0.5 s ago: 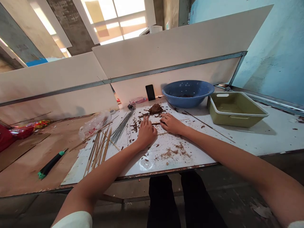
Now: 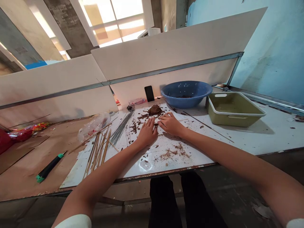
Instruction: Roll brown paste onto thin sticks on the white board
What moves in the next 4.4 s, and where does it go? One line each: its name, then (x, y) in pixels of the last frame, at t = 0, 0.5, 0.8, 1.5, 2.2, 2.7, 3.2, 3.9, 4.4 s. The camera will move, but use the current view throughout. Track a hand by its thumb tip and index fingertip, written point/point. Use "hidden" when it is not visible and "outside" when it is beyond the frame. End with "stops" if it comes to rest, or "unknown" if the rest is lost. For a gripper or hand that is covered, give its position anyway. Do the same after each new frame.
left hand: (155, 128)/(155, 118) (157, 130)/(160, 122) (157, 129)/(161, 125) (157, 128)/(160, 125) (157, 129)/(157, 122) (157, 128)/(157, 125) (156, 128)/(157, 124) stops

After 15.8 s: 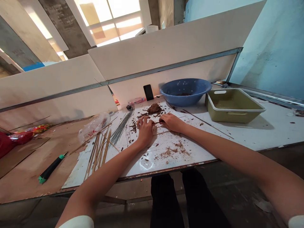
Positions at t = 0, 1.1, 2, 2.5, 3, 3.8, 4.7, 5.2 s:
left hand: (152, 125)/(154, 124) (152, 124)/(154, 124) (153, 123)/(154, 124) (152, 124)/(153, 124) (151, 125)/(153, 124) (151, 124)/(153, 124) (151, 122)/(153, 121) (146, 122)/(148, 116)

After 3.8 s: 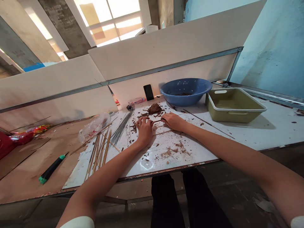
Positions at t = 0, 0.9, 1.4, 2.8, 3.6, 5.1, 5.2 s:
thin stick coated with brown paste: (157, 121) (157, 121) (155, 124) (154, 124) (155, 125) (160, 129) (160, 128)
left hand: (152, 123)/(153, 123) (151, 122)/(153, 121) (146, 122)/(148, 116) (143, 121)/(144, 116) (143, 121)/(145, 118) (145, 122)/(146, 119) (146, 123)/(147, 119)

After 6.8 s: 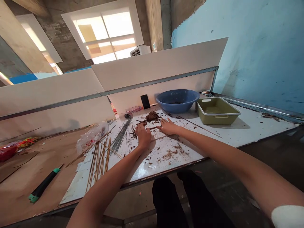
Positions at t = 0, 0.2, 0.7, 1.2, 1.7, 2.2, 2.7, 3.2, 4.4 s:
right hand: (155, 127)/(158, 120) (159, 136)/(162, 126) (155, 127)/(160, 120) (156, 129)/(159, 122) (159, 135)/(160, 126) (161, 140)/(161, 130) (159, 135)/(162, 126) (155, 129)/(158, 123) (153, 134)/(152, 128)

